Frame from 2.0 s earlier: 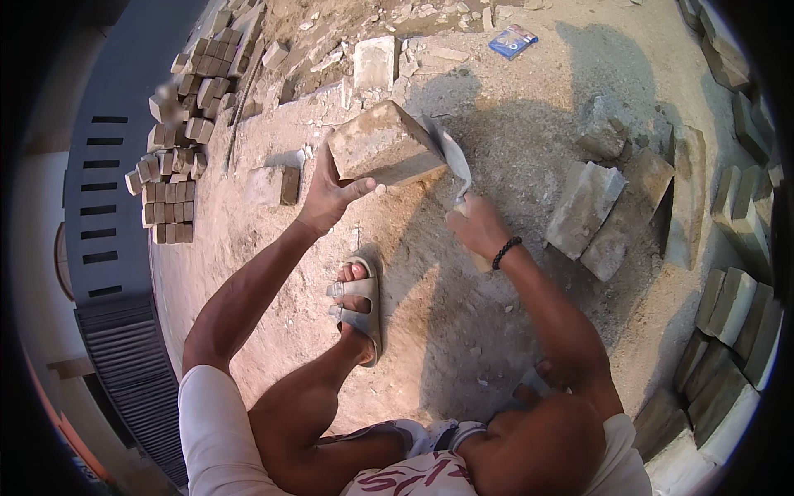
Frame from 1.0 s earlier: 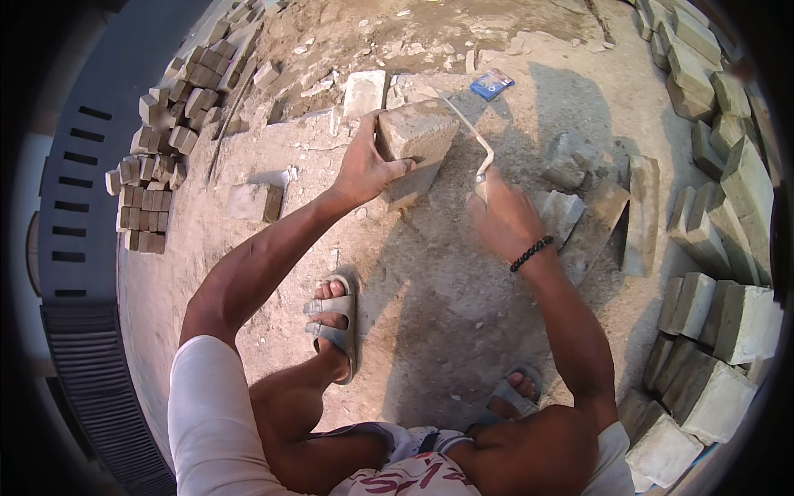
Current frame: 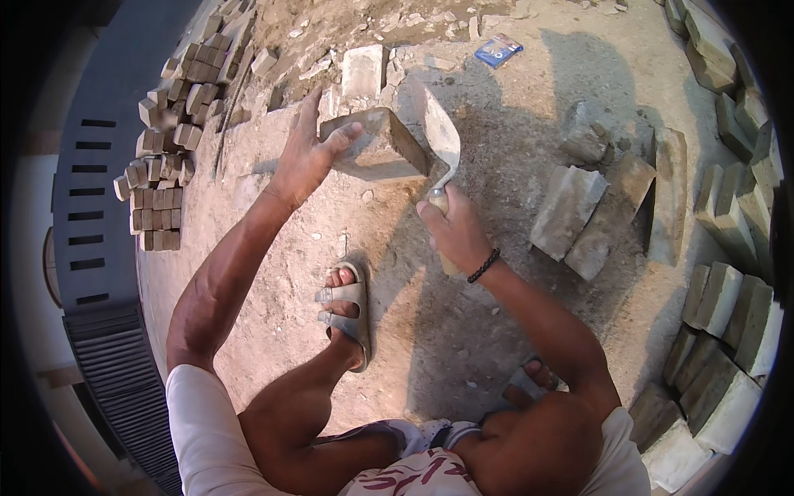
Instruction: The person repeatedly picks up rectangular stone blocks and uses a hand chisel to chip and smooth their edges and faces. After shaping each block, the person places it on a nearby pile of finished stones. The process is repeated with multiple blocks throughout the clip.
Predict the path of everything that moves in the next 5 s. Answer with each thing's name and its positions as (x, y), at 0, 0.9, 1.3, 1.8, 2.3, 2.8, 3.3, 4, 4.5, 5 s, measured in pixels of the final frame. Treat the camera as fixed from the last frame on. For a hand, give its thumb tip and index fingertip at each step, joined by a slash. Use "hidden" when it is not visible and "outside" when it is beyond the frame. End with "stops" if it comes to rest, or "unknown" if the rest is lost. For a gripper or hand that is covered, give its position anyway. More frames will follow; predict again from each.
metal trowel with wooden handle: (444, 155) (439, 207) (448, 182) (436, 187) (420, 185) (440, 187) (420, 203) (446, 206) (452, 187) (402, 211)
brownish rectangular stone block: (376, 145) (381, 175) (378, 177) (384, 168) (382, 170) (377, 173) (393, 182) (385, 217) (375, 226) (385, 226)
left hand: (365, 137)/(315, 92) (378, 206)/(352, 134) (357, 191)/(338, 139) (361, 182)/(342, 132) (359, 186)/(337, 134) (380, 154)/(333, 128) (380, 193)/(353, 139) (364, 258)/(337, 196) (347, 275)/(325, 223) (358, 270)/(337, 216)
right hand: (421, 208)/(430, 206) (422, 244)/(431, 242) (431, 239)/(442, 227) (428, 240)/(439, 230) (427, 250)/(435, 236) (421, 247)/(432, 238) (420, 253)/(429, 248) (462, 256)/(475, 248) (445, 248)/(461, 239) (420, 261)/(432, 245)

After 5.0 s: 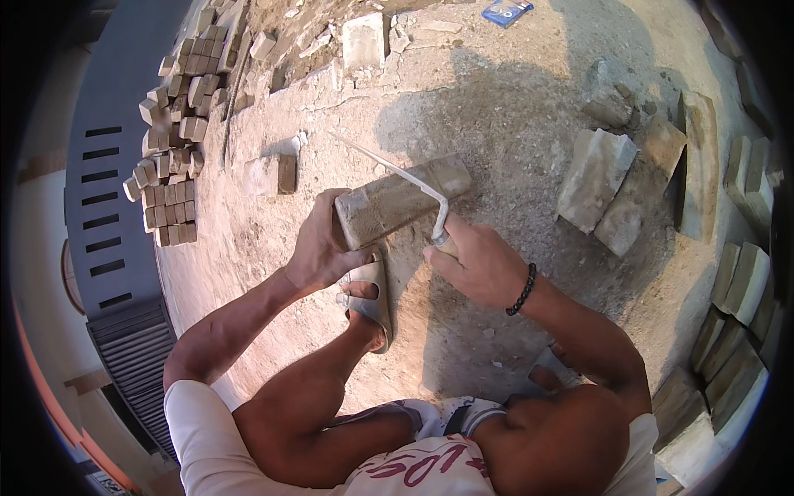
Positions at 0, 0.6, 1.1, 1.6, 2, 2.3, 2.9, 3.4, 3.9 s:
metal trowel with wooden handle: (416, 184) (407, 209) (467, 190) (463, 197) (444, 204) (459, 182) (501, 227) (530, 197) (553, 256)
brownish rectangular stone block: (399, 201) (393, 201) (365, 212) (364, 216) (371, 216) (383, 209) (382, 208) (425, 220) hidden
left hand: (372, 250)/(346, 194) (369, 247)/(339, 191) (333, 254)/(316, 216) (331, 258)/(319, 216) (343, 255)/(334, 213) (367, 247)/(352, 203) (350, 197)/(382, 202) (400, 222)/(432, 211) unknown
right hand: (437, 238)/(451, 220) (438, 258)/(449, 245) (459, 248)/(464, 254) (448, 252)/(455, 258) (439, 265)/(447, 259) (442, 248)/(449, 245) (479, 277)/(488, 265) (501, 255)/(509, 250) (524, 300)/(532, 285)

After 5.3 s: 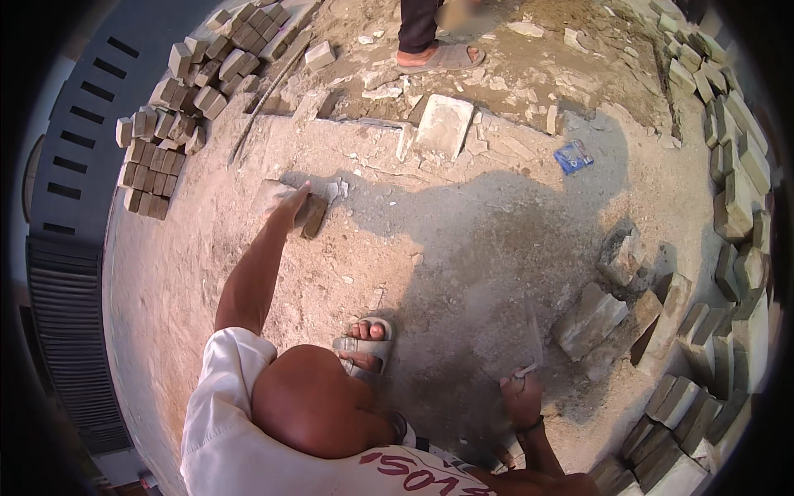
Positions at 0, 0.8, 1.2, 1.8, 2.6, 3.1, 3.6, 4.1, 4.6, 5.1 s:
metal trowel with wooden handle: (535, 347) (540, 322) (542, 305) (520, 238) (506, 267) (525, 275) (526, 212) (553, 264) (540, 252) (587, 240)
mortar-crusted rectangular stone block: (295, 208) (417, 256) (459, 276) (461, 271) (460, 278) (466, 265) (460, 257) (465, 267) (474, 264) (465, 263)
left hand: (310, 185)/(287, 197) (392, 224)/(420, 237) (470, 237)/(478, 252) (433, 291)/(453, 254) (438, 298)/(444, 252) (439, 283)/(435, 233) (442, 279)/(430, 231) (440, 293)/(429, 242) (448, 285)/(437, 233) (445, 289)/(436, 235)
right hand: (503, 381)/(512, 376) (519, 377)/(535, 358) (528, 378)/(548, 358) (505, 312)/(530, 305) (473, 334)/(501, 328) (500, 321)/(520, 314) (512, 283)/(532, 286) (505, 300)/(527, 289) (525, 288)/(545, 286) (520, 297)/(539, 298)

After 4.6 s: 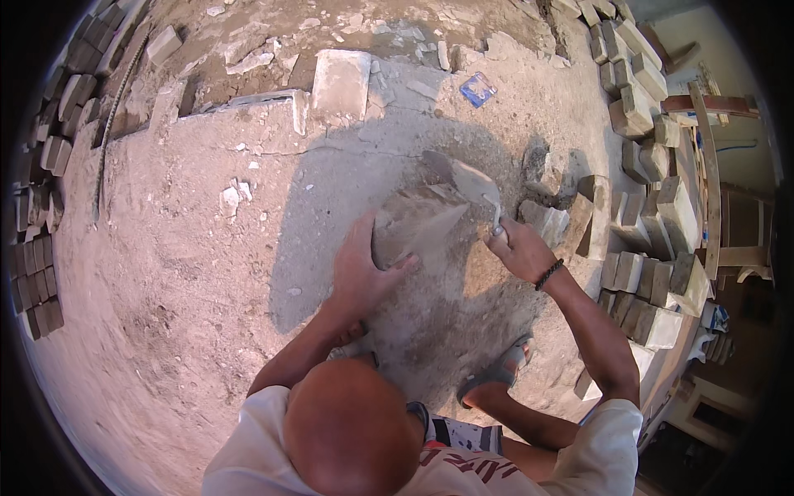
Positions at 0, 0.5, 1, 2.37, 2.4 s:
metal trowel with wooden handle: (481, 192) (528, 172) (484, 200) (487, 181) (491, 171)
right hand: (482, 230)/(494, 221) (485, 241)/(494, 234) (480, 244)/(493, 241) (493, 239)/(505, 235) (492, 242)/(502, 234)

